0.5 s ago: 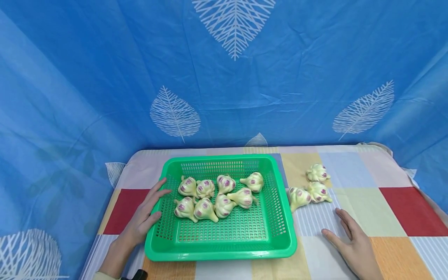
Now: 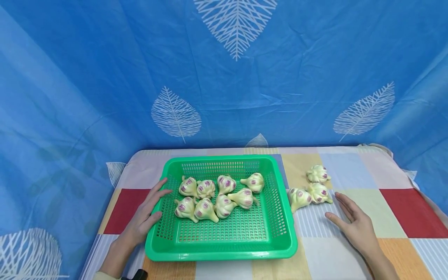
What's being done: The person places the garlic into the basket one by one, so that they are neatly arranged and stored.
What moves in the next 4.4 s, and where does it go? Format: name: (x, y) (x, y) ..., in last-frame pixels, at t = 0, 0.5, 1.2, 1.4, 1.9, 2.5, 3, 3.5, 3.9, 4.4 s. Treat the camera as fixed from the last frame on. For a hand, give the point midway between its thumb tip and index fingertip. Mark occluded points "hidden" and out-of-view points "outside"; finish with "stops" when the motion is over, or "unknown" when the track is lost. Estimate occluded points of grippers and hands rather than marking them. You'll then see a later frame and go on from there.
white and purple garlic bulb: (318, 193) (318, 193) (318, 193) (319, 193) (324, 194) (326, 193) (310, 190) (286, 194) (264, 200) (240, 209)
right hand: (334, 203) (326, 193) (321, 192) (322, 192) (328, 194) (330, 193) (315, 190) (289, 194) (265, 201) (240, 211)

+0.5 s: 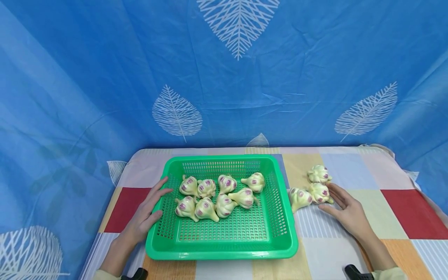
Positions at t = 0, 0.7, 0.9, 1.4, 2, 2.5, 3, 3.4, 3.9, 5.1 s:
white and purple garlic bulb: (319, 193) (319, 193) (320, 193) (325, 194) (327, 193) (311, 190) (287, 194) (265, 200) (240, 209) (189, 225)
right hand: (327, 193) (322, 192) (322, 192) (328, 194) (331, 193) (316, 190) (290, 195) (266, 201) (240, 210) (187, 230)

